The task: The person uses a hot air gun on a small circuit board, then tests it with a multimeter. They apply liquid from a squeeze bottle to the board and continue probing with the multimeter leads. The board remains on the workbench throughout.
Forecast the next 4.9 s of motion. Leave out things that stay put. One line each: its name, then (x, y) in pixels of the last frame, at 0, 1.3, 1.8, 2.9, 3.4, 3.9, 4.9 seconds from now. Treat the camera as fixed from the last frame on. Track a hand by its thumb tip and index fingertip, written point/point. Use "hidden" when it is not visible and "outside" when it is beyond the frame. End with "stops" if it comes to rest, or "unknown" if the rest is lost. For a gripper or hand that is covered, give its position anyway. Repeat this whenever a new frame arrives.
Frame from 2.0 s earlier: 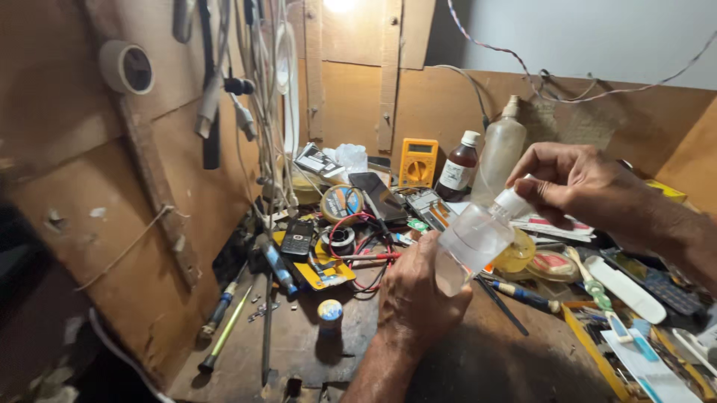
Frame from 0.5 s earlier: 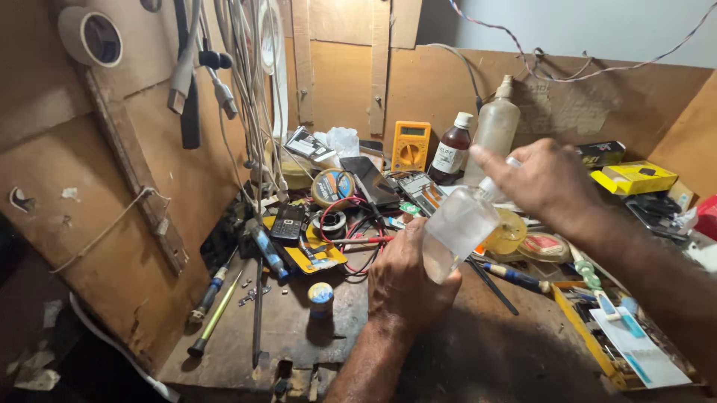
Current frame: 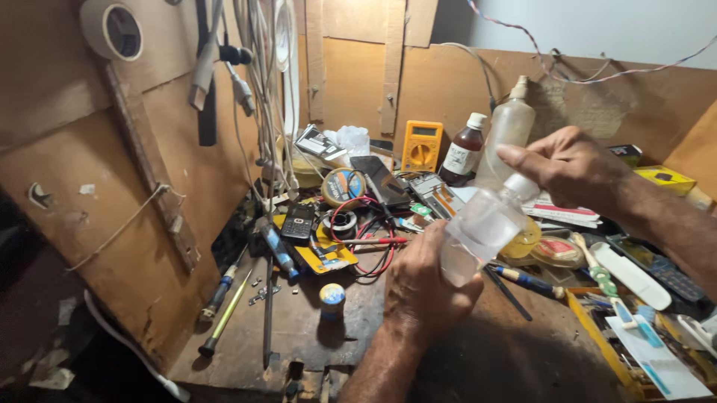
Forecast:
clear plastic spray bottle: (482, 229) (468, 220) (521, 248) (556, 277) (538, 270) (508, 271) (476, 276)
small circuit board: hidden hidden (426, 262) (449, 258) (430, 238) (418, 229) (402, 223)
left hand: (472, 273)/(443, 220) (485, 267)/(442, 223) (526, 306)/(482, 238) (443, 266)/(441, 248) (414, 219)/(429, 217) (408, 223)/(414, 205) (391, 223)/(391, 200)
right hand: (502, 155)/(505, 187) (629, 203)/(640, 205) (511, 220)/(530, 200) (573, 217)/(565, 217) (550, 165)/(515, 213) (458, 178)/(462, 226) (416, 210)/(437, 246)

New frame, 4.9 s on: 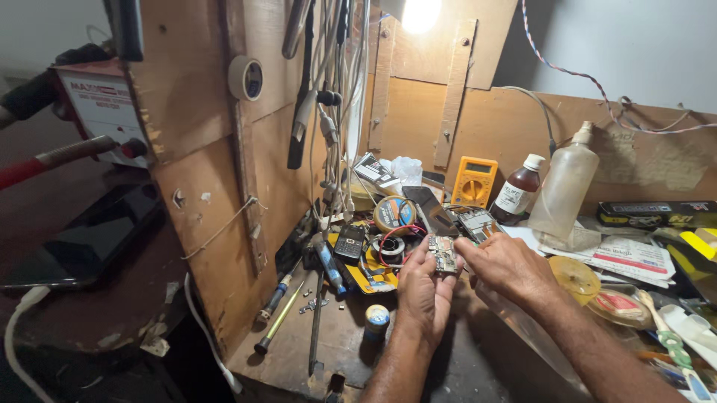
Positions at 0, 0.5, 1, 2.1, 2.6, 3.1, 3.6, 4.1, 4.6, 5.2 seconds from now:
clear plastic spray bottle: (518, 319) (515, 317) hidden (589, 315) (599, 319) (658, 353) (667, 341) stops
small circuit board: (444, 254) (444, 260) (445, 261) (475, 274) (475, 286) (469, 301) (463, 301) (465, 306) (467, 304) (458, 296)
left hand: (433, 254)/(435, 231) (431, 255)/(439, 237) (418, 246)/(441, 240) (475, 272)/(472, 267) (478, 272)/(470, 263) (456, 283)/(453, 270) (454, 280)/(450, 272) (458, 283)/(452, 275) (470, 277)/(464, 273) outside/(668, 277)
right hand: (460, 243)/(478, 282) (462, 243)/(488, 283) (461, 243)/(490, 272) (624, 211)/(582, 252) (678, 232)/(607, 266) outside/(682, 285) outside (712, 334)/outside outside outside

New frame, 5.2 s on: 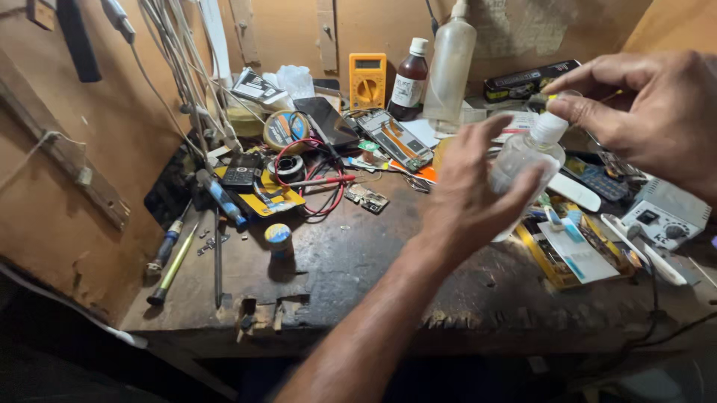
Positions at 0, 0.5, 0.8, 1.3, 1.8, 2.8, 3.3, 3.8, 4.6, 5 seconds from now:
clear plastic spray bottle: (522, 174) (546, 153) (542, 142) (546, 127) (546, 94) (655, 115) (640, 130) (636, 124) (626, 108) hidden
small clear bottle cap: (563, 101) (565, 99) (556, 102) (555, 55) outside hidden hidden hidden hidden hidden
small circuit board: (366, 198) (366, 198) (366, 198) (366, 198) (366, 198) (366, 198) (366, 198) (366, 198) (381, 187) (377, 185)
green and white toothbrush: (544, 199) (544, 199) (544, 199) (544, 199) (544, 199) (544, 199) (544, 199) (544, 199) (544, 199) (528, 164)
left hand: (539, 169)/(504, 116) (569, 161)/(542, 121) (563, 150)/(536, 117) (571, 135)/(534, 92) (604, 39)/(553, 20) (404, 79)/(394, 73) (378, 84)/(371, 78) (345, 170)/(366, 134) (378, 184)/(362, 147) (372, 180)/(347, 136)
right hand: (554, 103)/(551, 90) (527, 37)/(528, 93) (502, 58)/(516, 107) (495, 65)/(506, 87) (538, 145)/(539, 118) (615, 126)/(624, 137) (618, 149)/(626, 158) (565, 100)/(574, 102) (493, 162)/(503, 160) (526, 175)/(539, 177)

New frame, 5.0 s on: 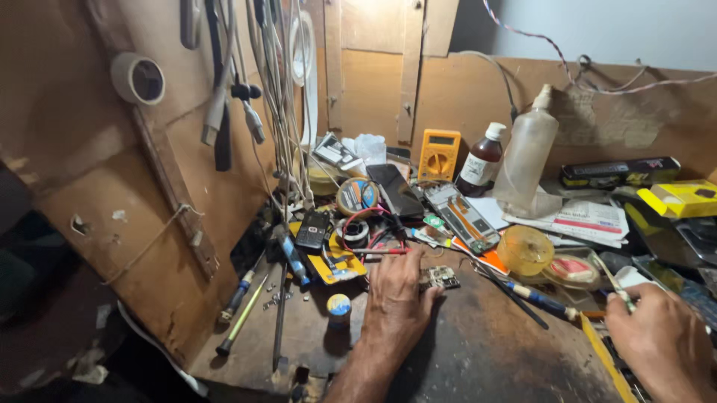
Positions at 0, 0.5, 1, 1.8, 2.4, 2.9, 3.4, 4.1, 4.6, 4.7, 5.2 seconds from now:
small circuit board: (439, 278) (435, 283) (427, 286) (430, 288) (428, 291) (424, 293) (430, 290) (428, 292) (427, 295) (423, 296) (431, 294)
green and white toothbrush: (620, 291) (520, 288) (433, 306) (430, 300) (455, 291) (416, 314) (423, 313) (425, 308) (420, 316) (415, 319) (426, 319)
left hand: (440, 290)/(421, 244) (433, 296)/(414, 252) (424, 294)/(408, 255) (424, 294)/(405, 256) (427, 297)/(395, 253) (421, 292)/(394, 249) (426, 297)/(401, 261) (421, 298)/(410, 261) (413, 296)/(408, 269) (413, 296)/(406, 268) (419, 297)/(408, 273)
right hand: (615, 301)/(631, 303) (532, 286)/(535, 283) (447, 301)/(441, 280) (448, 300)/(435, 276) (464, 273)/(465, 250) (445, 300)/(434, 277) (447, 301)/(436, 279) (447, 303)/(436, 281) (443, 301)/(435, 281) (447, 302)/(442, 284) (455, 300)/(451, 283)

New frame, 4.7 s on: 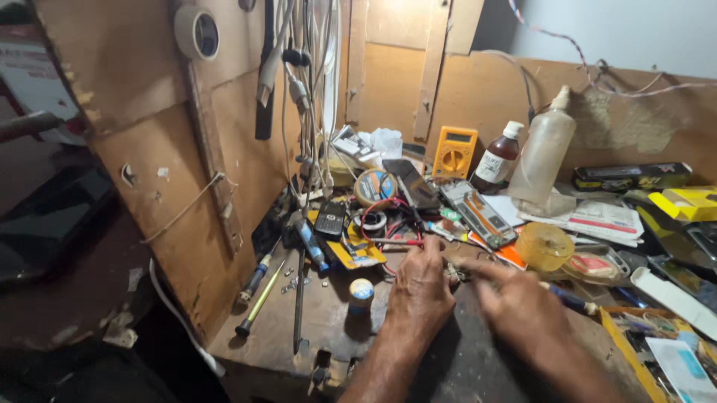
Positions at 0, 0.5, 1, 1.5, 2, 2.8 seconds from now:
green and white toothbrush: (475, 274) (488, 270) (495, 274) (470, 268) (475, 270) (477, 267)
right hand: (480, 281)/(471, 265) (489, 278)/(482, 263) (497, 283)/(494, 267) (478, 277)/(469, 263) (478, 280)/(472, 266) (477, 281)/(467, 263)

